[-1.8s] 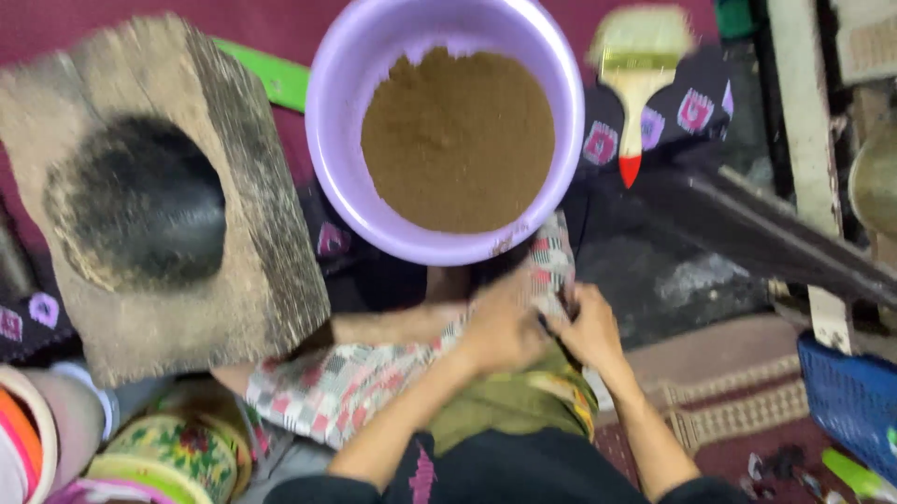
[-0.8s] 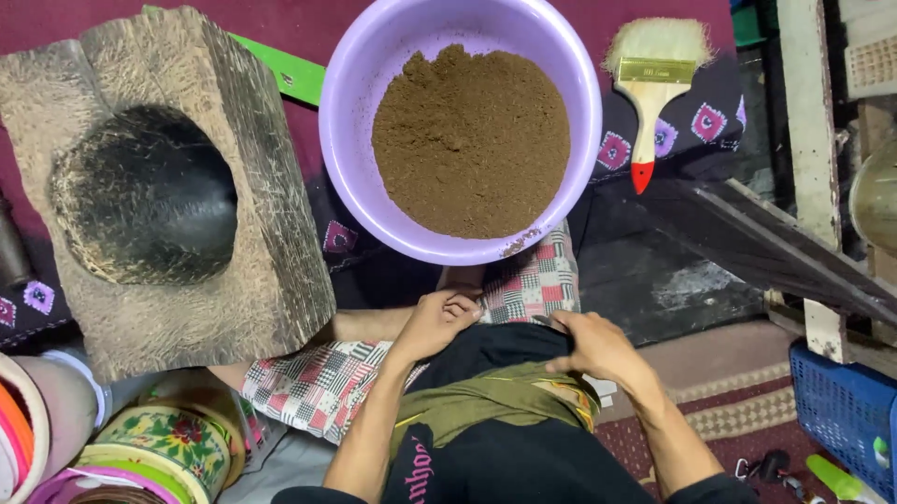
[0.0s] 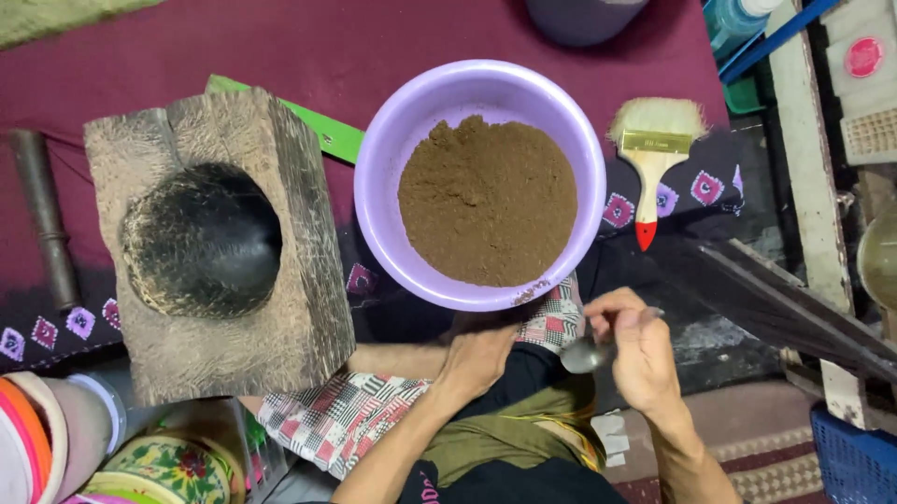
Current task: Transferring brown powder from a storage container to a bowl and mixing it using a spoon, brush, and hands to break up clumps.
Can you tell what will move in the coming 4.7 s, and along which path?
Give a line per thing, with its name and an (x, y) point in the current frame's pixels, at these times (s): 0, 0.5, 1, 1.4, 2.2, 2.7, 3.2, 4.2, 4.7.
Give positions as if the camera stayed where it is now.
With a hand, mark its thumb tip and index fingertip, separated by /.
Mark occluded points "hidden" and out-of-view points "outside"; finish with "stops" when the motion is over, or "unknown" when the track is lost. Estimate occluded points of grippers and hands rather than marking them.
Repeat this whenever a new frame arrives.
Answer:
metal spoon: (611, 340) (608, 298) (648, 284) (576, 313) (600, 285) (602, 296) (634, 265) (646, 263) (655, 252)
left hand: (514, 336)/(518, 329) (489, 317)/(489, 321) (440, 285)/(463, 302) (442, 283)/(462, 301) (448, 283)/(462, 302) (477, 310)/(479, 327) (537, 316)/(565, 287) (567, 354)/(569, 272) (521, 266)/(496, 215)
right hand: (629, 307)/(585, 317) (636, 302)/(603, 304) (681, 250)/(626, 268) (585, 315)/(557, 314) (617, 288)/(584, 288) (625, 299)/(589, 302) (676, 269)/(627, 272) (690, 268)/(640, 265) (698, 266)/(650, 255)

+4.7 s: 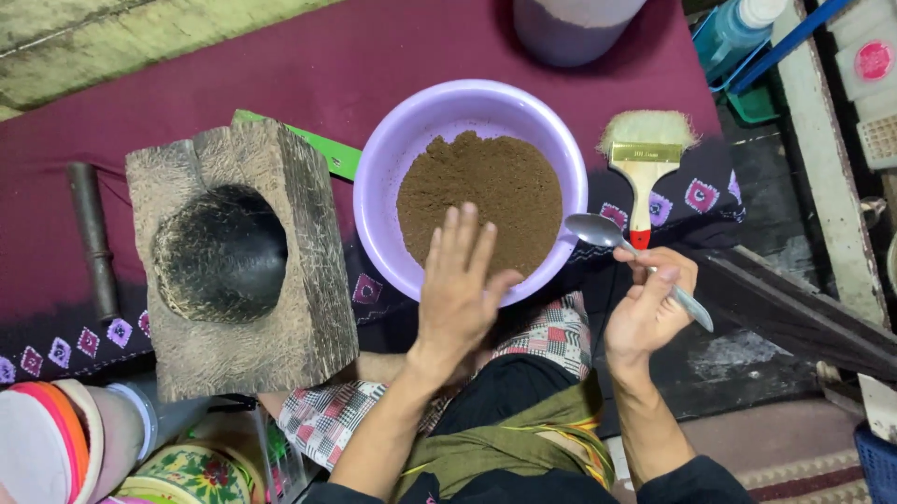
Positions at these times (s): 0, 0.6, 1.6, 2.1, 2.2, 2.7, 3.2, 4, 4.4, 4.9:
metal spoon: (638, 259) (572, 243) (579, 247) (584, 247) (594, 251) (637, 276) (630, 290) (639, 293) (639, 289) (628, 285)
left hand: (514, 277)/(490, 232) (458, 234)/(408, 197) (522, 202)/(509, 164) (430, 276)/(415, 252) (415, 286)/(420, 276) (521, 340)/(496, 317) (532, 351)/(521, 334) (541, 352)/(541, 343) (568, 419)/(580, 399) (475, 322)/(471, 333)
right hand: (677, 270)/(635, 263) (595, 240)/(564, 243) (599, 244)/(571, 243) (608, 250)/(579, 246) (618, 252)/(593, 247) (685, 280)/(638, 276) (674, 287)/(630, 289) (679, 288)/(640, 291) (677, 282)/(640, 287) (666, 281)/(627, 282)

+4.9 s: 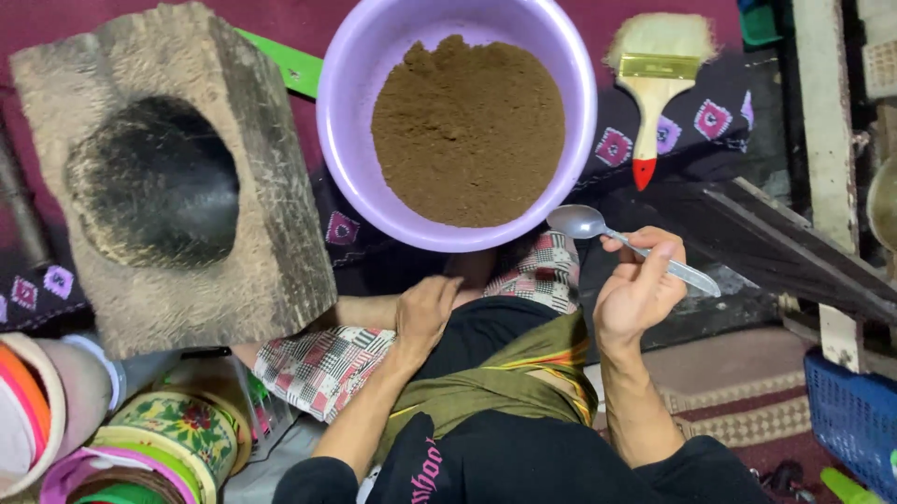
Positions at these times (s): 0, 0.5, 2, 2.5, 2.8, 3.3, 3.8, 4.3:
purple plastic bowl of brown powder: (457, 115) (457, 115) (566, 229) (509, 290) (510, 269) (503, 259) stops
metal spoon: (634, 246) (611, 208) (736, 200) (655, 299) (658, 307) hidden hidden hidden
left hand: (457, 280)/(452, 291) (359, 202)/(337, 204) (386, 219)/(410, 218) (369, 268)/(376, 255) (373, 282)/(384, 262) (371, 279)/(382, 258) (369, 285)/(374, 262) (368, 280)/(372, 256)
right hand: (679, 244)/(632, 243) (653, 203)/(610, 206) (706, 212)/(702, 202) (617, 320)/(624, 288) (622, 311)/(621, 292) (621, 296)/(619, 277) (624, 297)/(622, 281) (620, 297)/(615, 285)

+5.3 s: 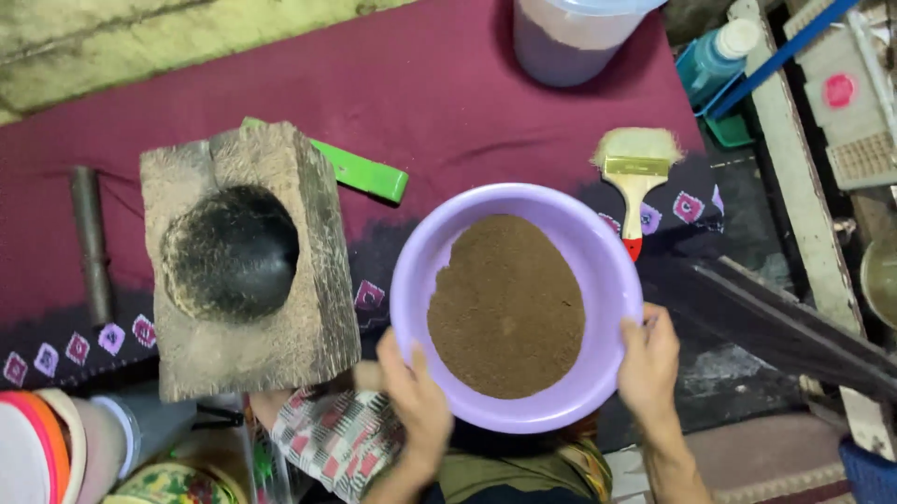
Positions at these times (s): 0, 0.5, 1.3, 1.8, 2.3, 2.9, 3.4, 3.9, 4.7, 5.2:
purple plastic bowl of brown powder: (516, 308) (517, 312) (525, 305) (513, 303) (520, 300) (506, 286) (503, 244) (485, 226) (510, 263) (510, 270)
metal spoon: hidden hidden hidden hidden hidden hidden hidden (633, 215) (626, 330) (633, 316)
left hand: (418, 350)/(405, 325) (421, 358)/(410, 332) (434, 362)/(419, 339) (403, 335)/(397, 316) (424, 350)/(409, 328) (402, 333)/(395, 316) (406, 283)/(414, 278) (416, 303)/(396, 300) (405, 296)/(411, 301) (421, 323)/(424, 324)
right hand: (629, 327)/(626, 317) (628, 327)/(625, 315) (635, 317)/(632, 306) (622, 340)/(624, 324) (634, 321)/(633, 309) (619, 312)/(615, 303) (605, 218)/(603, 214) (609, 199)/(604, 216) (599, 324)/(601, 317) (608, 309)/(602, 309)

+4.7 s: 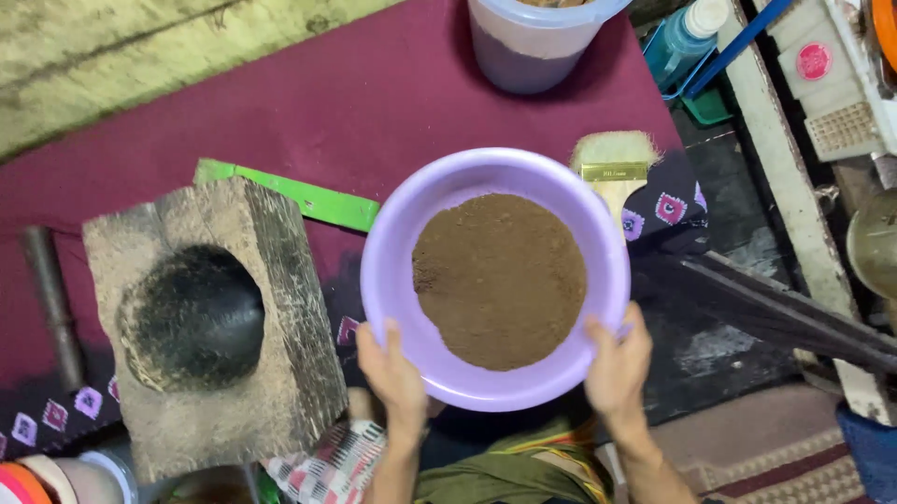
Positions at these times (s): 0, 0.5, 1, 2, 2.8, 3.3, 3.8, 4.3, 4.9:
purple plastic bowl of brown powder: (495, 279) (496, 287) (489, 289) (440, 221) stops
metal spoon: (624, 332) (629, 316) (624, 335) (656, 243) (492, 225) (482, 224) (482, 225) (461, 233) (458, 244)
left hand: (390, 326)/(397, 329) (410, 354)/(414, 353) (388, 338)/(394, 339) (371, 289)/(379, 300) (381, 282)/(389, 293) stops
right hand: (595, 329)/(596, 320) (602, 311)/(596, 311) (592, 332)/(589, 319) (680, 217)/(640, 206) (491, 211)/(488, 216) (485, 201)/(482, 212) (482, 204)/(483, 206) (455, 208)/(460, 208) (458, 221)/(463, 220)

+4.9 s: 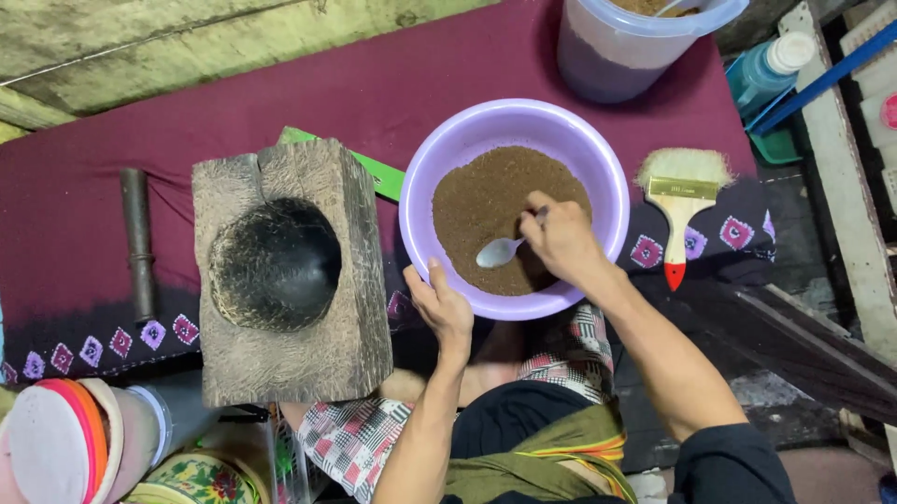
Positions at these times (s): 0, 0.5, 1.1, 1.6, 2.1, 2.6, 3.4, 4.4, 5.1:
metal spoon: (517, 241) (531, 220) (513, 220) (516, 232) (495, 220) (480, 212) (500, 200) (502, 185) (576, 253)
left hand: (436, 264)/(440, 273) (436, 264)/(441, 272) (438, 264)/(441, 275) (438, 264)/(443, 275) (436, 266)/(444, 277) (435, 271)/(444, 279) (435, 268)/(446, 275) (441, 273)/(449, 277) (418, 228)/(422, 230)
right hand: (522, 220)/(526, 220) (537, 208)/(540, 213) (521, 201)/(520, 205) (522, 213)/(519, 220) (498, 200)/(497, 205) (483, 198)/(484, 203) (504, 184)/(503, 188) (516, 178)/(512, 182) (561, 275)/(564, 266)

